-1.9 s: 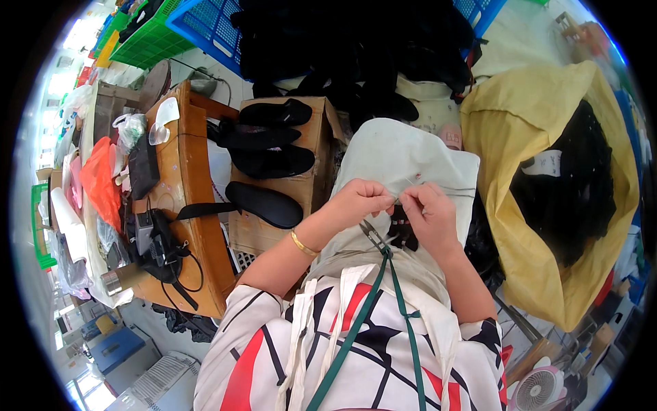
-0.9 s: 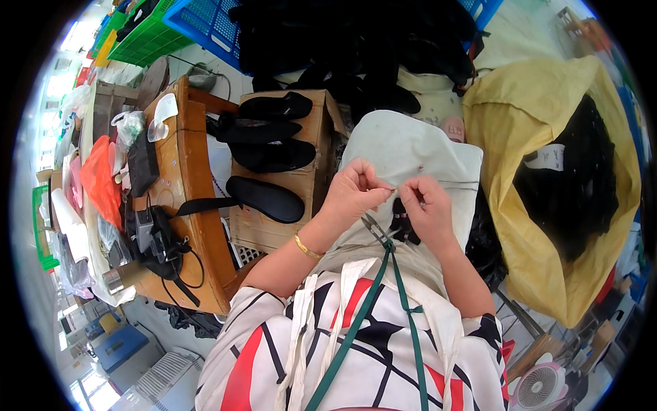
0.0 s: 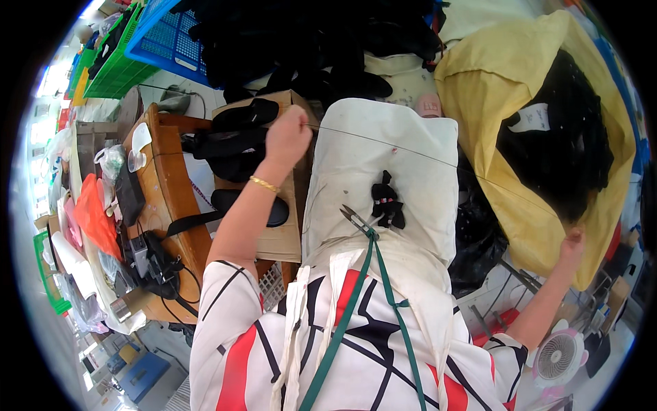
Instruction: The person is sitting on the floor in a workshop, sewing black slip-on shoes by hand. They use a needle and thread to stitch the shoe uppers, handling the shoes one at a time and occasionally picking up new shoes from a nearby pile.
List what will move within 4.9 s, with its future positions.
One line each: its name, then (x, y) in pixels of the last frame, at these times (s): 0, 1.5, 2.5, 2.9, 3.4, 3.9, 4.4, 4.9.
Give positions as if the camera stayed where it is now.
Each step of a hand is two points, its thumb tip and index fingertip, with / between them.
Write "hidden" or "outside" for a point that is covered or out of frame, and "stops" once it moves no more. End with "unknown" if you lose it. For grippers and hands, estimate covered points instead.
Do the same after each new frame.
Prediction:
needle with black thread: (441, 161) (383, 161) (385, 172) (386, 171) (339, 217) (357, 182) (370, 177) (369, 195)
small black bow: hidden (367, 168) (361, 178) (369, 186) (310, 145) (315, 152) (359, 192) (356, 197)
left hand: (305, 127)/(303, 122) (362, 164)/(362, 169) (372, 187)/(370, 181) (373, 195)/(371, 186) (304, 151)/(297, 142) (311, 158)/(306, 151) (360, 199)/(362, 188) (351, 201)/(357, 190)
right hand: (584, 229)/(582, 227) (386, 168)/(383, 167) (389, 178)/(389, 176) (391, 171)/(391, 178) (330, 243)/(343, 226) (356, 196)/(360, 185) (374, 178)/(373, 179) (385, 200)/(379, 197)

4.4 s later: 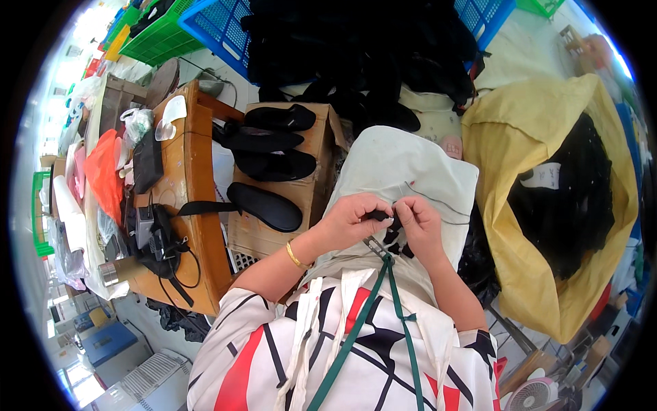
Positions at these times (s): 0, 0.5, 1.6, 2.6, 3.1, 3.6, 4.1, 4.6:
needle with black thread: (395, 204) (392, 221) (389, 224) (385, 222) (379, 227) (413, 223) (468, 236) (420, 215)
small black bow: (384, 216) (381, 220) (380, 226) (369, 230) (361, 226) (382, 224) (366, 196) (397, 216)
left hand: (384, 222)/(387, 213) (375, 223)/(384, 214) (379, 230)/(385, 223) (373, 235)/(375, 229) (368, 236)/(372, 228) (375, 226)/(383, 218) (362, 195)/(365, 188) (401, 217)/(403, 217)
right hand: (400, 206)/(397, 207) (407, 228)/(401, 225) (400, 238)/(394, 231) (386, 233)/(383, 219) (382, 238)/(387, 233) (430, 218)/(422, 223) (595, 303)/(596, 303) (424, 225)/(424, 216)

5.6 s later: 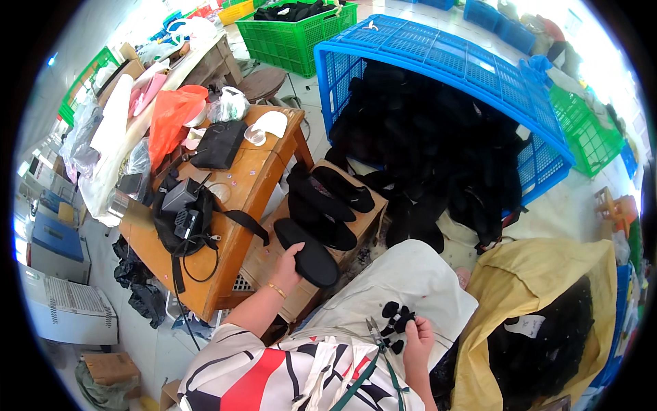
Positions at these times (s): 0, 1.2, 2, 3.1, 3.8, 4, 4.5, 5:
needle with black thread: (413, 319) (391, 305) (394, 302) (392, 304) (391, 291) (398, 292) (426, 305) outside
black slip-on shoe: (307, 253) (382, 295) (379, 296) (380, 296) (375, 297) (372, 297) (381, 295) (409, 298)
left hand: (303, 244)/(309, 244) (390, 305)/(395, 300) (390, 294)/(390, 289) (387, 295)/(389, 293) (389, 302)/(391, 299) (389, 308)/(390, 307) (396, 299)/(397, 295) (397, 324)/(401, 315)
right hand: (409, 322)/(409, 321) (388, 314)/(387, 310) (398, 310)/(398, 306) (395, 311)/(396, 307) (397, 302)/(399, 298) (399, 299)/(402, 298) (440, 303)/(438, 303) unknown

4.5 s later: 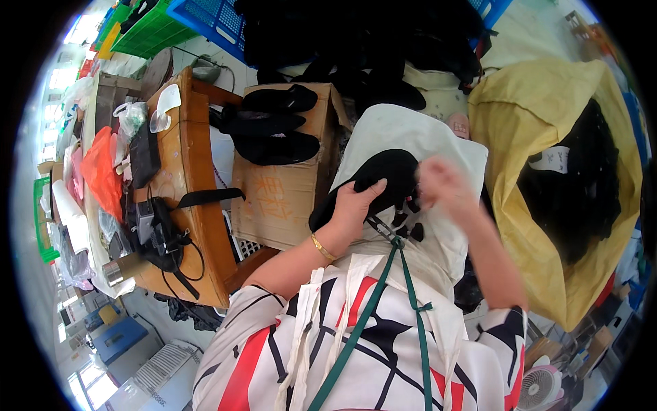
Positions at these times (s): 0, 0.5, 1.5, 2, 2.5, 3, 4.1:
needle with black thread: (421, 177) (613, 288) (471, 234) (414, 227) (414, 226) (417, 235) (413, 221)
small black bow: hidden (407, 200) (400, 227) (403, 228) (403, 228) (413, 232) (407, 225)
black slip-on shoe: (370, 185) (403, 173) (411, 198) stops
left hand: (384, 183)/(385, 177) (402, 211)/(402, 198) (409, 216)/(406, 218) (406, 214)/(408, 218) (407, 215)/(409, 217) (414, 230)/(414, 228) (409, 231)/(411, 224)
right hand: (436, 168)/(435, 169) (633, 291)/(630, 288) (498, 231)/(496, 227) (421, 237)/(417, 231) (421, 237)/(418, 230) (418, 236)/(416, 238) (415, 220)/(415, 215)

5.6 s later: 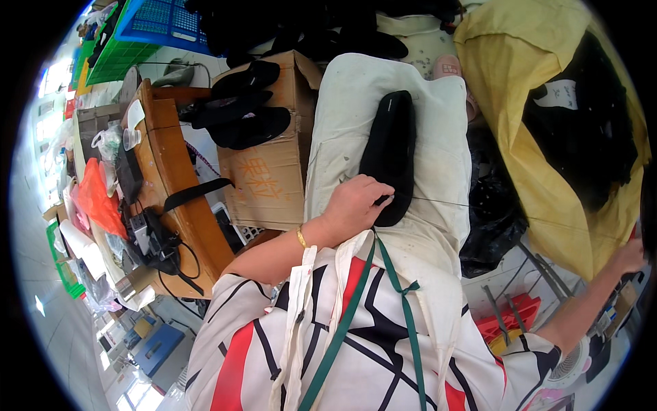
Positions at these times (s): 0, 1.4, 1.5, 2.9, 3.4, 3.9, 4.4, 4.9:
needle with black thread: (503, 214) (395, 191) (395, 192) hidden (450, 148) (394, 195) stops
left hand: (387, 202)/(389, 194) (384, 207)/(386, 201) (384, 207)/(386, 200) (387, 200)/(388, 194) (385, 200)/(384, 192) (384, 200)/(381, 191) (378, 200)/(382, 193) (374, 201)/(380, 188)
right hand: (644, 232)/(645, 231) (406, 194)/(402, 190) (406, 194)/(402, 190) unknown

